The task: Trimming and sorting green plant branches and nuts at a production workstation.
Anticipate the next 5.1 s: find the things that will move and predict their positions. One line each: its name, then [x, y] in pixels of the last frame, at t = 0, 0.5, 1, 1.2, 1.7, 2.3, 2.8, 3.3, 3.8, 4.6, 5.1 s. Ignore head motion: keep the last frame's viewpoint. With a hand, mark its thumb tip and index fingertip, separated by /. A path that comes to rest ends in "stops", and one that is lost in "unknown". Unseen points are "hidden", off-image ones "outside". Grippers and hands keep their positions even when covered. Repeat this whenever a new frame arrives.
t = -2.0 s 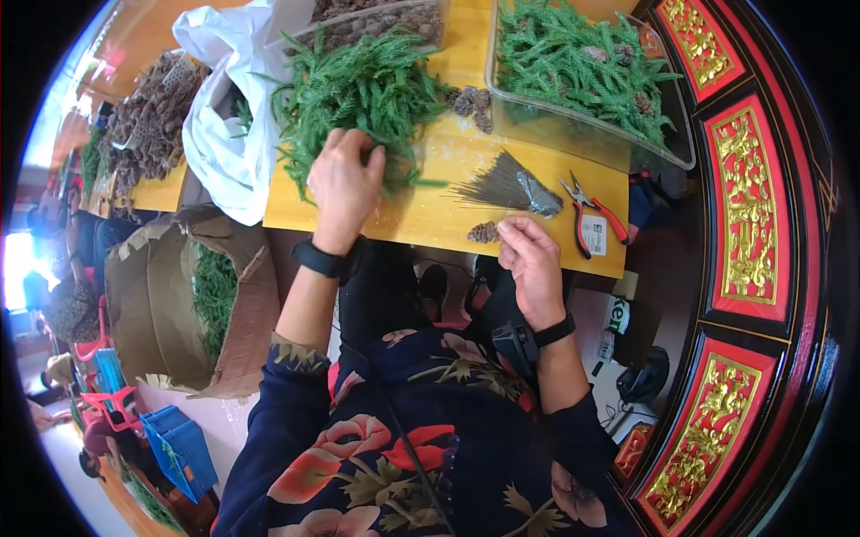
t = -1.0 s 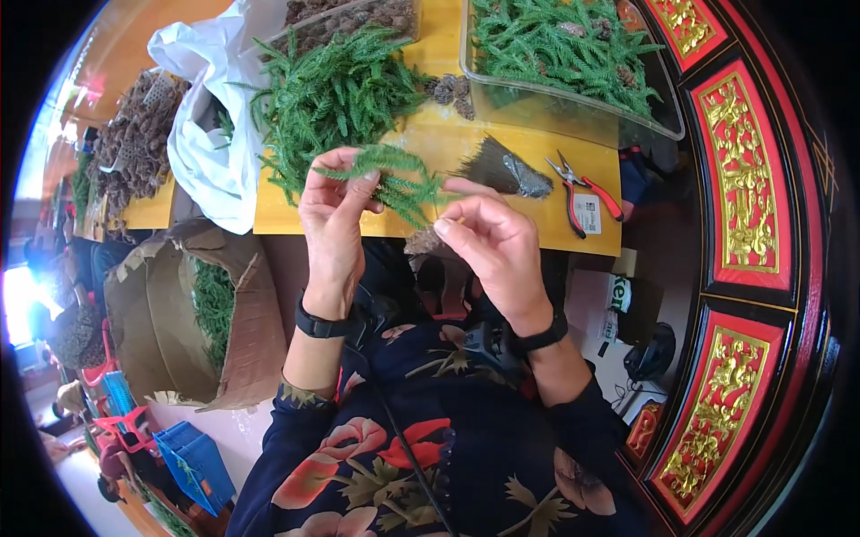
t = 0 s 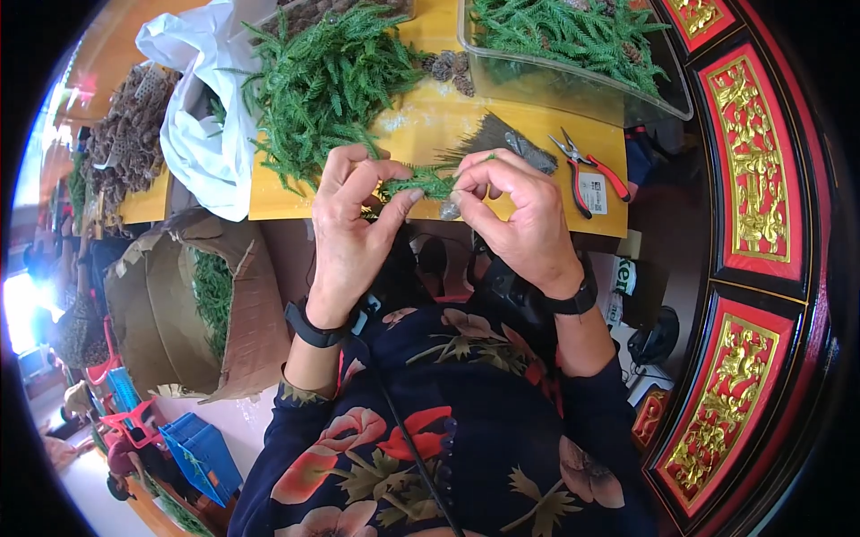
green artificial fir sprig: [423, 181] [431, 183] [422, 170] [424, 178] [417, 166] [414, 178] [411, 167] [416, 177] [395, 176] [421, 183] [395, 182]
small pine cone on wire: [451, 208] [454, 200] [484, 195] [491, 198] [495, 200] [493, 204] [486, 212] [458, 225] [435, 236] [421, 238] [423, 238]
left hand: [416, 195]/[406, 172] [405, 191]/[409, 181] [381, 181]/[384, 166] [379, 178]/[380, 163] [369, 171]/[370, 151] [366, 173]/[371, 158] [373, 184]/[363, 163] [377, 188]/[362, 160] [381, 191]/[351, 150] [383, 198]/[363, 156] [390, 205]/[364, 157]
right hand: [465, 198]/[468, 192] [475, 191]/[478, 184] [509, 189]/[506, 180] [513, 191]/[510, 182] [520, 189]/[511, 179] [521, 194]/[513, 186] [511, 202]/[505, 193] [480, 215]/[477, 208] [455, 224]/[452, 217] [432, 220]/[439, 218] [435, 222]/[440, 220]

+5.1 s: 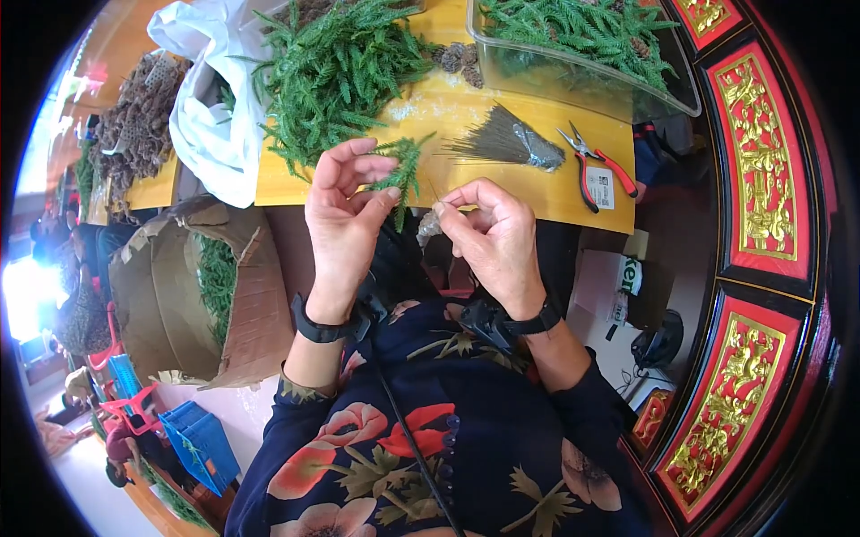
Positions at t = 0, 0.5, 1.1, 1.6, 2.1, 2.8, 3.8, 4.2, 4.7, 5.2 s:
green artificial fir sprig: [402, 168] [403, 169] [399, 172] [424, 173] [414, 176] [409, 162] [433, 163] [452, 166] [447, 180] [440, 182]
small pine cone on wire: [429, 226] [429, 225] [425, 239] [452, 219] [452, 213] [424, 215] [463, 210] [494, 202] [485, 217] [479, 218]
left hand: [396, 191]/[372, 143] [398, 189]/[379, 148] [354, 177]/[351, 155] [374, 174]/[379, 153] [370, 170]/[374, 160] [400, 184]/[397, 167] [443, 223]/[454, 196] [393, 175]/[400, 170] [423, 194]/[421, 190] [417, 192]/[415, 177]
right hand: [442, 209]/[446, 208] [442, 209]/[446, 208] [443, 222]/[440, 215] [471, 206]/[469, 202] [470, 200]/[470, 196] [433, 199]/[440, 197] [474, 184]/[466, 186] [511, 175]/[498, 169] [500, 194]/[487, 188] [495, 199]/[484, 195]

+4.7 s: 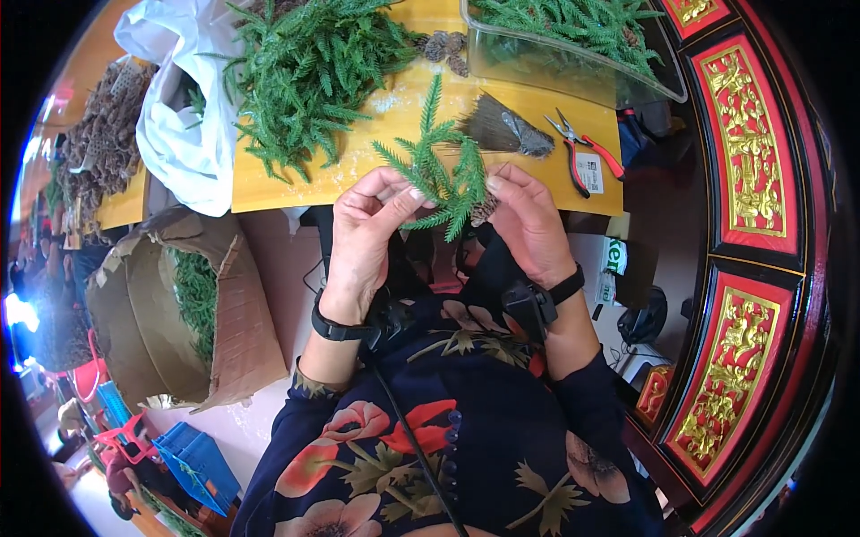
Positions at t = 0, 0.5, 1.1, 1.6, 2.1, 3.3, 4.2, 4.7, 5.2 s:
green artificial fir sprig: [441, 172] [435, 174] [424, 165] [427, 182] [422, 194] [414, 188] [398, 149] [401, 144] [382, 144]
small pine cone on wire: [481, 208] [476, 210] [468, 208] [461, 207] [445, 217] [466, 215] [466, 209] [454, 202] [439, 208]
left hand: [417, 188]/[414, 184] [411, 186]/[408, 170] [406, 182]/[413, 165] [392, 173]/[408, 162] [397, 175]/[415, 172] [373, 166]/[398, 164] [356, 168]/[372, 148] [359, 170]/[373, 152] [359, 170]/[374, 159]
right hand: [496, 184]/[481, 178] [492, 189]/[479, 186] [444, 227]/[447, 217] [473, 189]/[477, 185] [453, 197]/[452, 195] [479, 190]/[468, 192] [482, 187]/[473, 186] [467, 179]/[460, 178] [454, 185]/[445, 181]

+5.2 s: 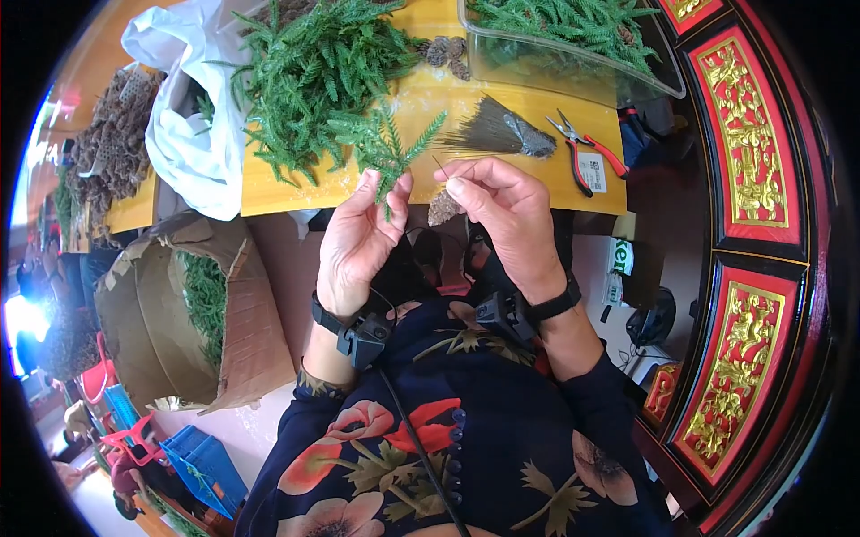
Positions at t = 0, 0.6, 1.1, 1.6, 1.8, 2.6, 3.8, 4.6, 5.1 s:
green artificial fir sprig: [387, 148] [388, 155] [402, 167] [419, 161] [416, 172] [440, 194] [450, 191] [425, 164] [440, 176]
small pine cone on wire: [442, 208] [417, 222] [425, 224] [435, 219] [477, 195] [456, 203] hidden [455, 220] [451, 210]
left hand: [365, 173]/[379, 163] [375, 178]/[383, 158] [375, 173]/[379, 150] [371, 169]/[377, 147] [381, 174]/[385, 153] [388, 172]/[384, 148] [431, 199]/[430, 189] [427, 196]/[419, 181] [419, 189]/[425, 165]
right hand: [457, 185]/[448, 182] [428, 209]/[428, 199] [433, 212]/[432, 202] [446, 201]/[445, 193] [485, 179]/[481, 178] [467, 182]/[461, 181] unknown

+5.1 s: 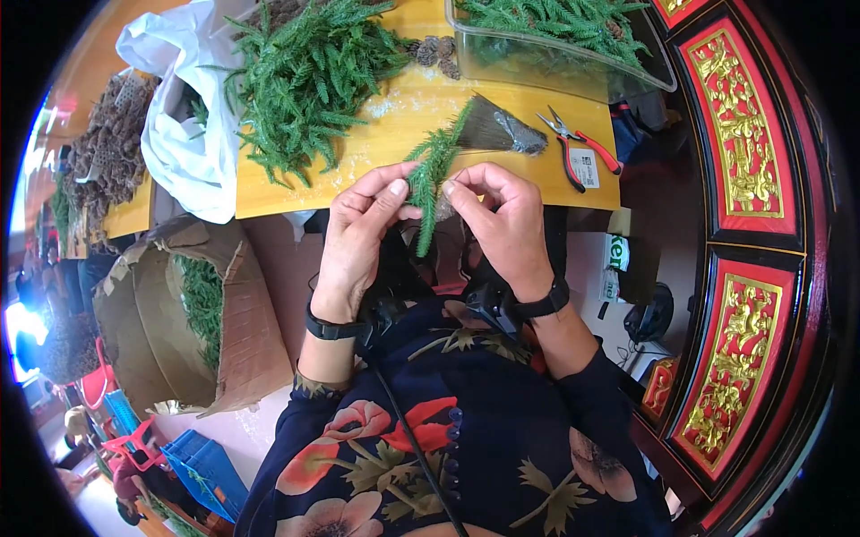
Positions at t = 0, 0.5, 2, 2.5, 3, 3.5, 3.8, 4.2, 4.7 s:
green artificial fir sprig: [430, 175] [420, 174] [447, 193] [440, 187] [429, 176] [422, 173] [422, 172] [428, 177] [422, 187]
small pine cone on wire: [442, 208] [428, 235] hidden hidden hidden hidden hidden hidden [436, 211]
left hand: [410, 187]/[415, 164] [407, 192]/[407, 166] [428, 177]/[439, 160] [416, 181]/[422, 166] [414, 182]/[408, 172] [410, 187]/[404, 174] [408, 187]/[402, 172] [405, 188]/[410, 180] [395, 192]/[401, 185]
right hand: [452, 188]/[453, 189] [437, 214]/[434, 213] [468, 214]/[476, 209] [464, 229]/[470, 218] [448, 230]/[453, 222] [443, 201]/[452, 196] [443, 200]/[452, 195] [440, 198]/[449, 190] [437, 216]/[443, 198]

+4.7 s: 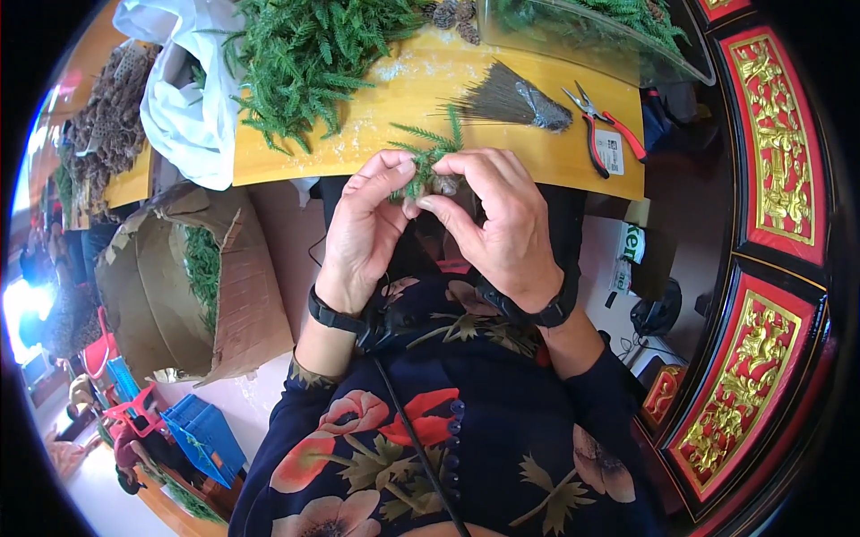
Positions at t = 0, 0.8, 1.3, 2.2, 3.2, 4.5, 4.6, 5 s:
green artificial fir sprig: [430, 158] [431, 141] [424, 151] [425, 172] [401, 153] [412, 254] [412, 244] [392, 181]
small pine cone on wire: [445, 185] hidden hidden hidden hidden [427, 248] hidden hidden
left hand: [400, 162]/[408, 155] [420, 175]/[417, 165] [427, 175]/[415, 176] [429, 193]/[426, 178] [406, 166]/[399, 152] [436, 222]/[453, 220] [436, 219]/[448, 217] [399, 180]/[403, 167]
right hand: [446, 191]/[453, 172] [455, 174]/[462, 170] [451, 181]/[457, 179] [443, 184]/[448, 174] [419, 145]/[418, 139] [435, 217]/[420, 226] [433, 206]/[422, 210] [420, 157]/[403, 132]

